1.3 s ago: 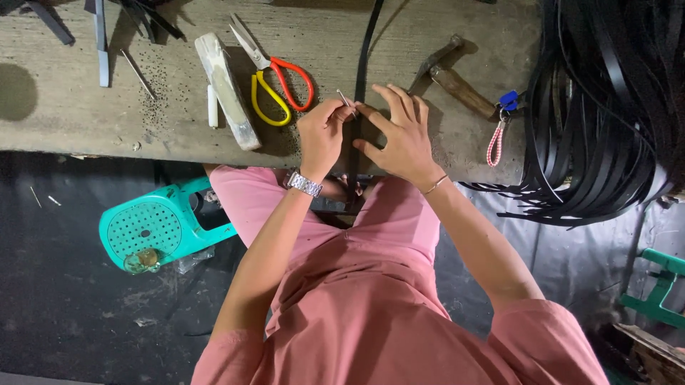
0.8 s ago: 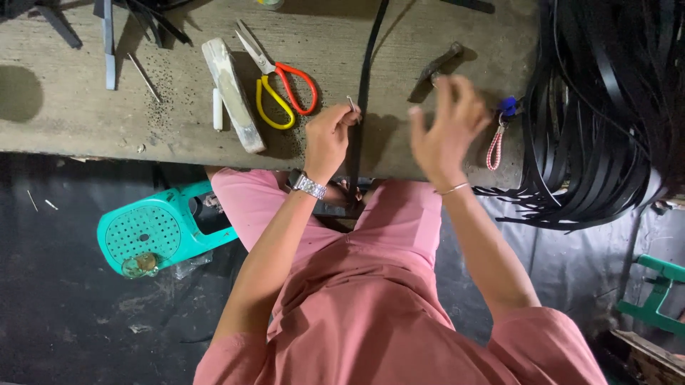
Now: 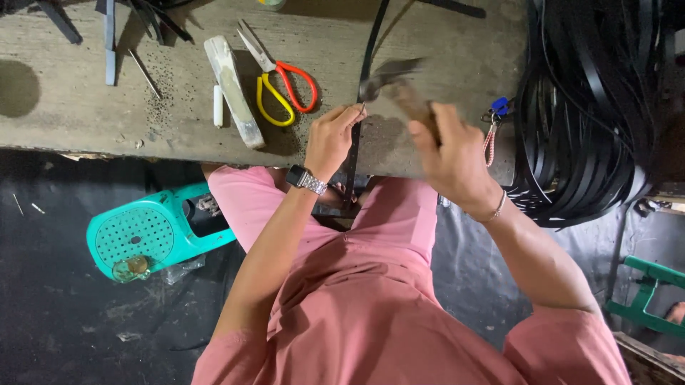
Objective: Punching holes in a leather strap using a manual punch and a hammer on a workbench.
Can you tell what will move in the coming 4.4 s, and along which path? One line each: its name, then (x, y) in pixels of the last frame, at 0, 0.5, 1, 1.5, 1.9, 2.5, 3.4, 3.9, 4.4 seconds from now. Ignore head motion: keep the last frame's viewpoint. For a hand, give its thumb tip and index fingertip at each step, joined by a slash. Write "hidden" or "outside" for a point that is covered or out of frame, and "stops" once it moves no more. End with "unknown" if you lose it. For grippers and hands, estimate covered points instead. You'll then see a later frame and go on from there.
wooden-handled hammer: (409, 98) (438, 83) (435, 88) (435, 88) (435, 88) (435, 88) (435, 88) (435, 88) (437, 76)
thin metal hole punch: (362, 108) (363, 107) (358, 108) (347, 93) (349, 91) (346, 93) (352, 92) (357, 97) (360, 98)
left hand: (352, 115)/(364, 116) (355, 114)/(364, 115) (360, 111)/(362, 119) (351, 94)/(355, 98) (353, 92)/(356, 96) (349, 93)/(352, 95) (354, 98)/(358, 96) (354, 103)/(361, 104) (355, 104)/(362, 106)
right hand: (412, 124)/(427, 114) (436, 97)/(453, 81) (357, 132)/(364, 105) (354, 140)/(363, 103) (354, 139)/(364, 102) (352, 140)/(368, 100) (351, 140)/(369, 100) (353, 140)/(372, 102) (433, 95)/(445, 103)

